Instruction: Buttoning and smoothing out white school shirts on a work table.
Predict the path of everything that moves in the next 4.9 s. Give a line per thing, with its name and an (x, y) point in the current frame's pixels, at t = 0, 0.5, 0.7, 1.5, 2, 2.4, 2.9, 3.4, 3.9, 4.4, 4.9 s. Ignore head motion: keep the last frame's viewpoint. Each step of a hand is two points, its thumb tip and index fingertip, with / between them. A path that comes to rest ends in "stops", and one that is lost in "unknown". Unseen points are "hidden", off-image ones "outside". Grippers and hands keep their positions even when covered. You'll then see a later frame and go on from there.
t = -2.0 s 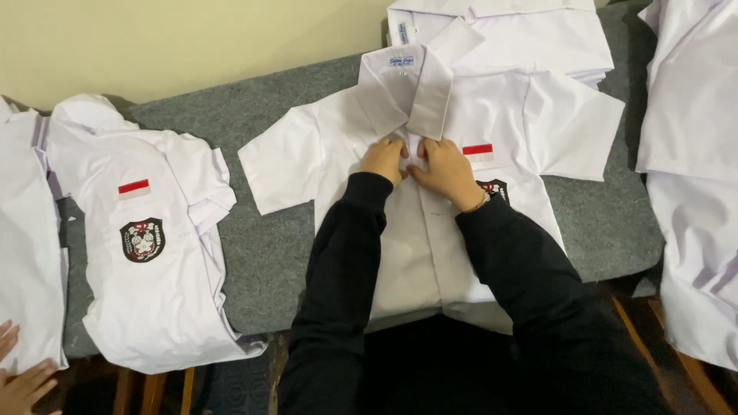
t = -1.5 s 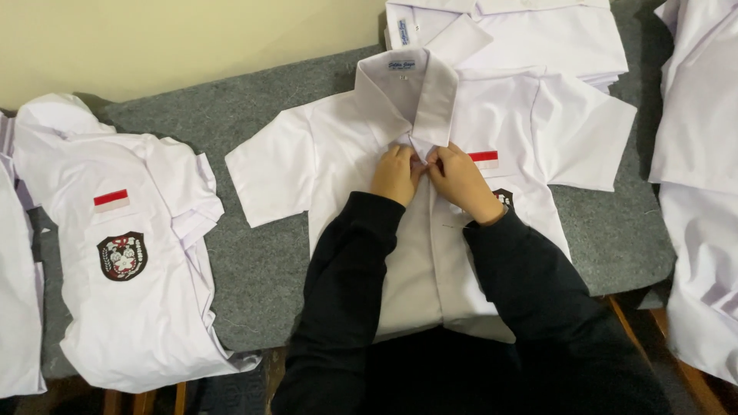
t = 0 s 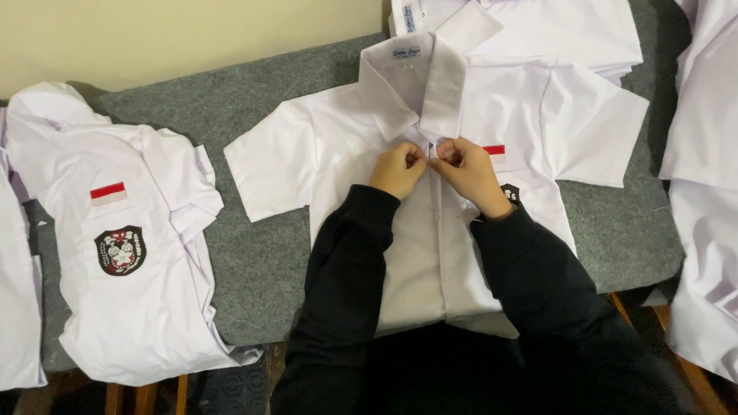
left hand: (423, 161)/(422, 160) (424, 162)/(423, 162) (423, 161)/(423, 160) (423, 161)/(422, 160) (430, 157)/(426, 155) (427, 155)/(422, 153) (426, 152)/(420, 153) (422, 155)/(412, 145) (422, 156)/(430, 151) stops
right hand: (431, 164)/(437, 157) (429, 160)/(447, 151) (432, 160)/(449, 151) (433, 167)/(447, 143) (422, 162)/(443, 142) (420, 170)/(440, 143) (424, 172)/(443, 149) (425, 168)/(440, 146) (426, 156)/(445, 146) stops

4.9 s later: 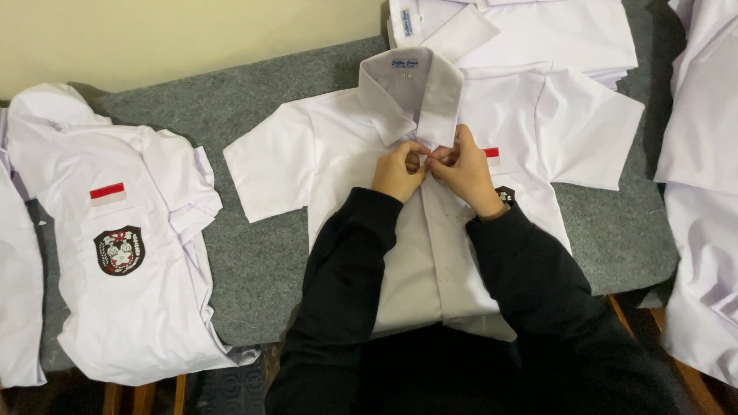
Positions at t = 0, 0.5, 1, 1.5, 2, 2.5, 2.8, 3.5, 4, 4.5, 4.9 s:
white short-sleeved school shirt: (428, 202) (429, 201) (428, 203) (429, 203) (430, 204) (430, 203) (429, 201) (428, 203) (440, 207) (436, 215) (430, 210)
left hand: (427, 169)/(428, 154) (424, 170)/(417, 159) (426, 171)/(414, 159) (424, 169)/(414, 160) (423, 167)/(414, 155) (424, 164)/(408, 148) (421, 161)/(406, 149) (401, 144)/(399, 137) (409, 101)/(400, 109) (404, 156)/(399, 160) (416, 151)/(407, 136)
right hand: (428, 163)/(442, 145) (420, 161)/(440, 140) (430, 158)/(443, 143) (433, 155)/(442, 143) (431, 153)/(439, 141) (422, 162)/(436, 141) (427, 161)/(437, 142) (435, 165)/(451, 160) (463, 294)/(464, 296) (440, 295)/(454, 288) (449, 295)/(452, 286)

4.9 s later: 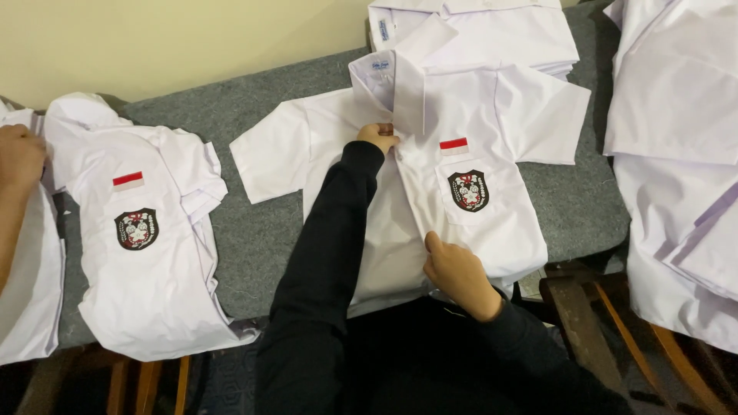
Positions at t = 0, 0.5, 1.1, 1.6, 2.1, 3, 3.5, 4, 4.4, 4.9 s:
white short-sleeved school shirt: (414, 188) (418, 185) (415, 187) (418, 190) (416, 176) stops
left hand: (401, 140)/(393, 129) (401, 126)/(394, 124) (400, 176)/(402, 178) (419, 194)/(411, 190) (411, 167)/(409, 165) (413, 175)/(412, 175) (411, 174)/(411, 174) (410, 173)/(410, 173) (411, 173)/(410, 172) (416, 172)/(411, 170)
right hand: (431, 259)/(434, 251) (436, 261)/(434, 247) (405, 207)/(420, 195) (425, 193)/(429, 192) (419, 162)/(424, 165) (418, 173)/(423, 173) (420, 173)/(422, 173) (418, 174)/(416, 171) (422, 174)/(415, 168) (416, 174)/(419, 172)

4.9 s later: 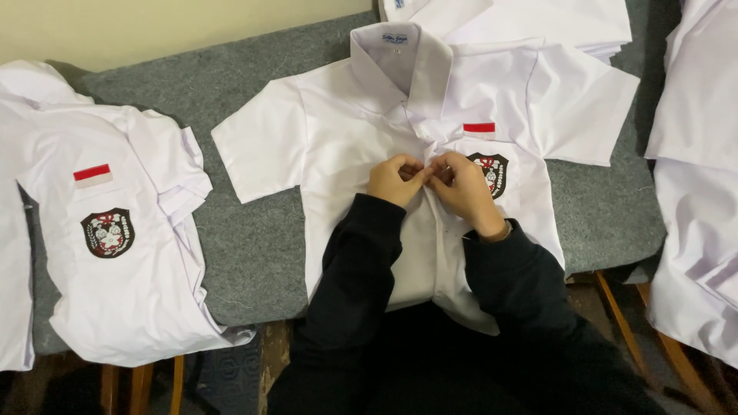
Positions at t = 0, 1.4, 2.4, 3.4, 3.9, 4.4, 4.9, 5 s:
white short-sleeved school shirt: (429, 174) (426, 175) (428, 175) (431, 177) (428, 186) (427, 186) (435, 162) (432, 156)
left hand: (429, 172)/(423, 168) (420, 169)/(403, 170) (422, 172)/(406, 169) (422, 173)/(414, 168) (381, 182)/(374, 180) (319, 190)/(306, 196) (299, 117)/(274, 124) (301, 112)/(279, 118)
right hand: (429, 174)/(433, 171) (430, 178)/(436, 171) (431, 169)/(435, 171) (437, 162)/(435, 169) (445, 197)/(444, 175) (539, 175)/(544, 177) (549, 79)/(554, 84) (543, 75)/(548, 81)

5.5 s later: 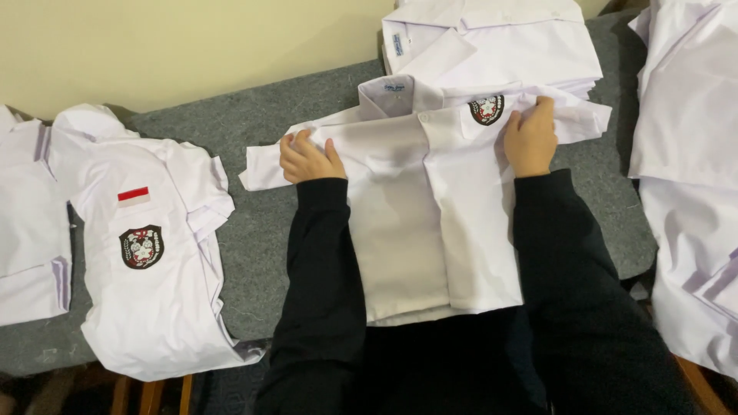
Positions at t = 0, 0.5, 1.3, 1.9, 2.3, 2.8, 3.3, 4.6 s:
left hand: (329, 136)/(306, 135) (414, 158)/(416, 153) (426, 164)/(419, 158) (428, 167)/(423, 164) (429, 168)/(426, 164) (429, 168)/(426, 165) (429, 166)/(427, 162) (429, 160)/(420, 160)
right hand: (517, 112)/(536, 101) (417, 172)/(434, 161) (435, 166)/(438, 163) (441, 158)/(444, 160) (439, 156)/(439, 161) (437, 160)/(436, 162) (439, 163)/(431, 164) (427, 169)/(431, 162)

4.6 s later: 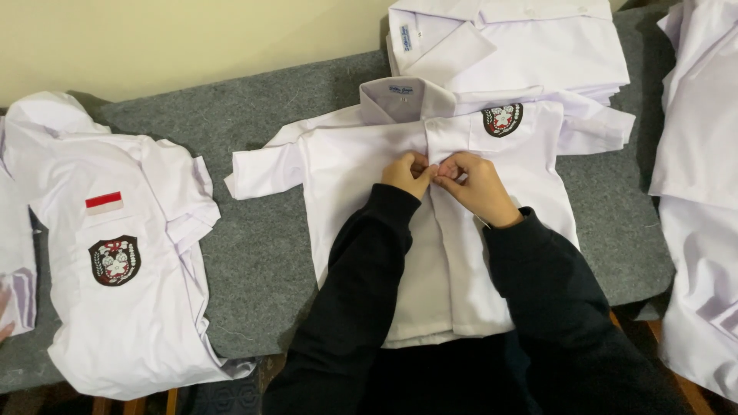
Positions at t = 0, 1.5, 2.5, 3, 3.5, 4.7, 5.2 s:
left hand: (436, 168)/(426, 167) (429, 164)/(431, 160) (432, 176)/(438, 161) (432, 173)/(438, 159) (435, 172)/(433, 161) (431, 167)/(428, 160) (438, 151)/(419, 144)
right hand: (436, 180)/(441, 174) (437, 179)/(441, 171) (440, 174)/(444, 174) (443, 174)/(444, 172) (447, 164)/(446, 171) (442, 166)/(445, 168) (441, 218)/(435, 185)

